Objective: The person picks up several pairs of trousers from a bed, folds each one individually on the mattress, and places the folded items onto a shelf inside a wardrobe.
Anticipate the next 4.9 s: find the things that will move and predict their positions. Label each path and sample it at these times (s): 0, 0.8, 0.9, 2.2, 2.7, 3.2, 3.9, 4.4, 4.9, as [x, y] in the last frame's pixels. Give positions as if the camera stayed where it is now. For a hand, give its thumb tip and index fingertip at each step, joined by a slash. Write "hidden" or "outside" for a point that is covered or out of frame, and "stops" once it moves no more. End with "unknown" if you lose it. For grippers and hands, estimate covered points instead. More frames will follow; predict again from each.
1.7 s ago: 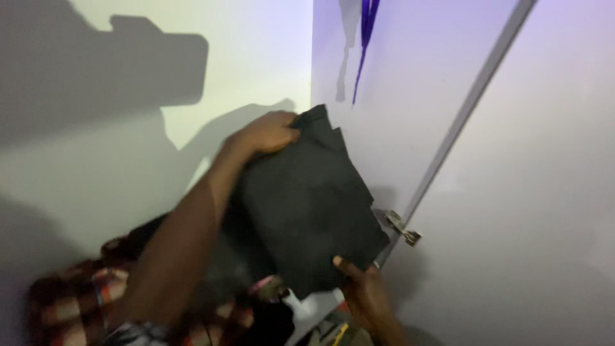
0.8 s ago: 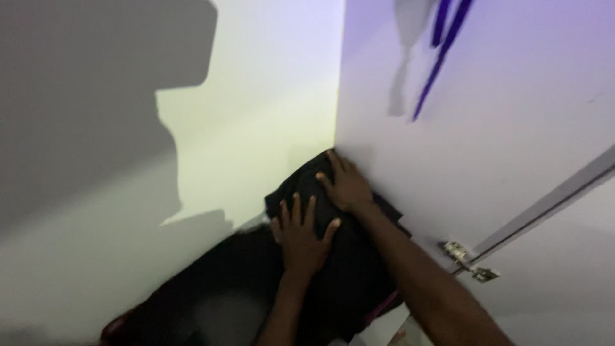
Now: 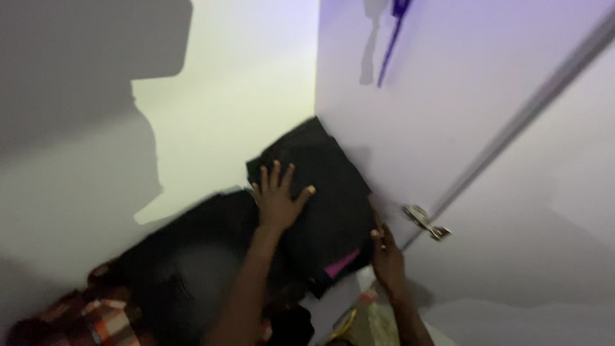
dark grey folded trousers: [312, 197] [322, 172] [322, 172] [322, 172] hidden hidden hidden hidden hidden
left hand: [313, 191]/[290, 165] outside outside unknown
right hand: [372, 231]/[383, 221] [443, 342]/[424, 331] outside/[421, 343] outside outside outside unknown

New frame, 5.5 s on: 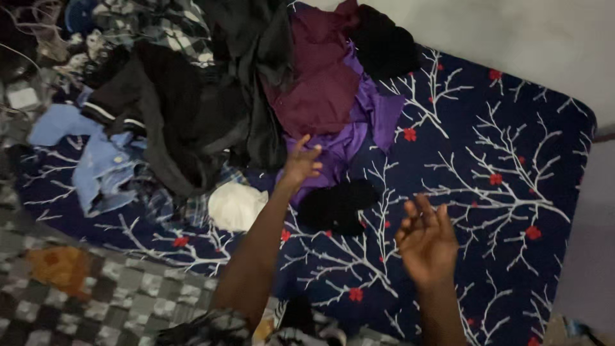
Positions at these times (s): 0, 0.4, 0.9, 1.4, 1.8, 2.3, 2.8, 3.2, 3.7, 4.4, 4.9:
maroon trousers: [315, 101] [314, 97] [315, 192] [341, 252] [349, 302] outside outside outside outside outside outside
left hand: [318, 150]/[308, 138] [319, 124]/[314, 122] [343, 278]/[349, 276] [279, 231]/[306, 217] [319, 277]/[321, 267] outside outside outside outside outside outside
right hand: [448, 209]/[422, 199] [411, 213]/[388, 208] [347, 218]/[355, 202] [381, 290]/[376, 267] [411, 329]/[409, 308] outside outside outside outside outside outside

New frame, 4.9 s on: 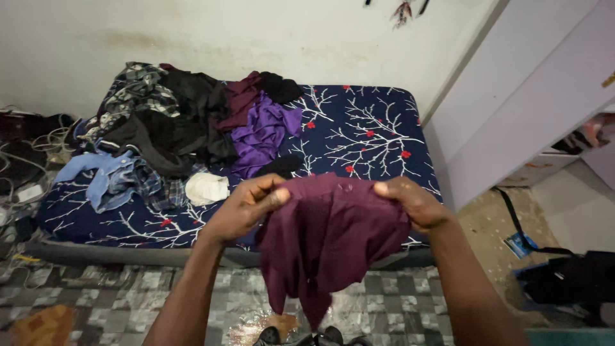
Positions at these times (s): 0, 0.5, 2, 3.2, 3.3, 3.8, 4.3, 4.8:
maroon trousers: [325, 234] [322, 240] [280, 253] [284, 243] [303, 242] [341, 217] [391, 219] [408, 233]
left hand: [285, 196]/[292, 199] [330, 205]/[329, 207] [307, 219]/[312, 219] [302, 228]/[298, 197] [289, 243]/[295, 214] [268, 178]/[261, 168] [336, 181]/[327, 168] [354, 191]/[351, 184]
right hand: [377, 191]/[366, 208] [372, 208]/[368, 216] [329, 225]/[323, 203] [327, 217]/[334, 195] [354, 214]/[356, 195] [417, 213]/[420, 191] [496, 211]/[496, 195] [498, 206]/[502, 192]

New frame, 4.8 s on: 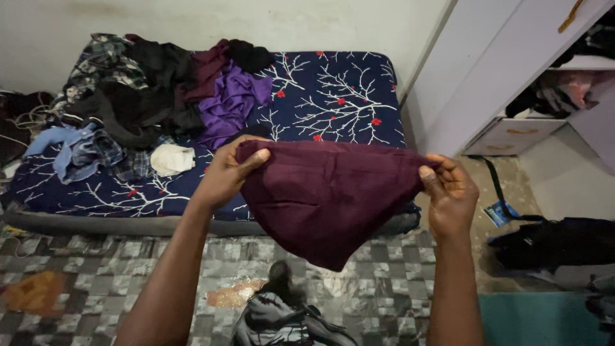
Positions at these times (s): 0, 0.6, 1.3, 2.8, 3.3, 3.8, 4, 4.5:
maroon trousers: [327, 197] [328, 150] [334, 117] [339, 128] [339, 127] [329, 113] [325, 101] [322, 87]
left hand: [266, 153]/[269, 147] [278, 107]/[290, 113] [305, 141]/[306, 136] [313, 152]/[310, 159] [315, 147]/[313, 156] [300, 103]/[299, 119] [294, 76]/[298, 91] [285, 61]/[286, 69]
right hand: [424, 169]/[430, 155] [408, 133]/[409, 125] [355, 143]/[366, 140] [364, 160]/[370, 163] [361, 154]/[363, 160] [356, 104]/[359, 115] [353, 79]/[350, 86] [352, 56]/[355, 59]

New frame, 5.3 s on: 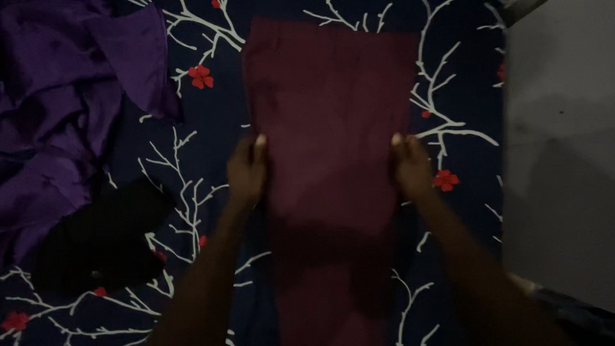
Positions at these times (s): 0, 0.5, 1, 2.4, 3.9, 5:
maroon trousers: [331, 183] [349, 195] [355, 236] [334, 199] [324, 175] [328, 201]
left hand: [262, 137]/[262, 151] [291, 257]/[288, 271] outside [298, 129]/[308, 125] [321, 151]/[306, 120] [273, 250]/[250, 235]
right hand: [394, 133]/[398, 152] [402, 262]/[397, 276] outside [396, 130]/[382, 125] [316, 143]/[326, 113] [363, 306]/[385, 280]

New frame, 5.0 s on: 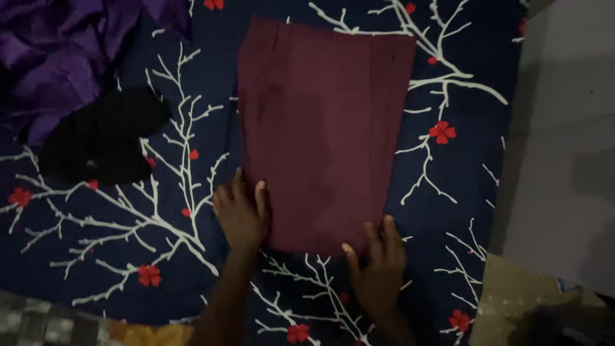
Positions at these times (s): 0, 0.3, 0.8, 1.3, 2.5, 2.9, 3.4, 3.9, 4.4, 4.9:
maroon trousers: [321, 142] [344, 154] [327, 257] [334, 253] [325, 214] [325, 208] outside outside outside outside
left hand: [264, 184]/[244, 170] [300, 219]/[281, 224] outside/[281, 326] [255, 284]/[272, 272] [277, 195]/[260, 170] [271, 196]/[233, 193] outside outside outside unknown
right hand: [347, 247]/[371, 224] [371, 233]/[404, 221] outside [409, 305]/[401, 277] [365, 206]/[409, 183] [370, 226]/[394, 208] outside outside outside outside

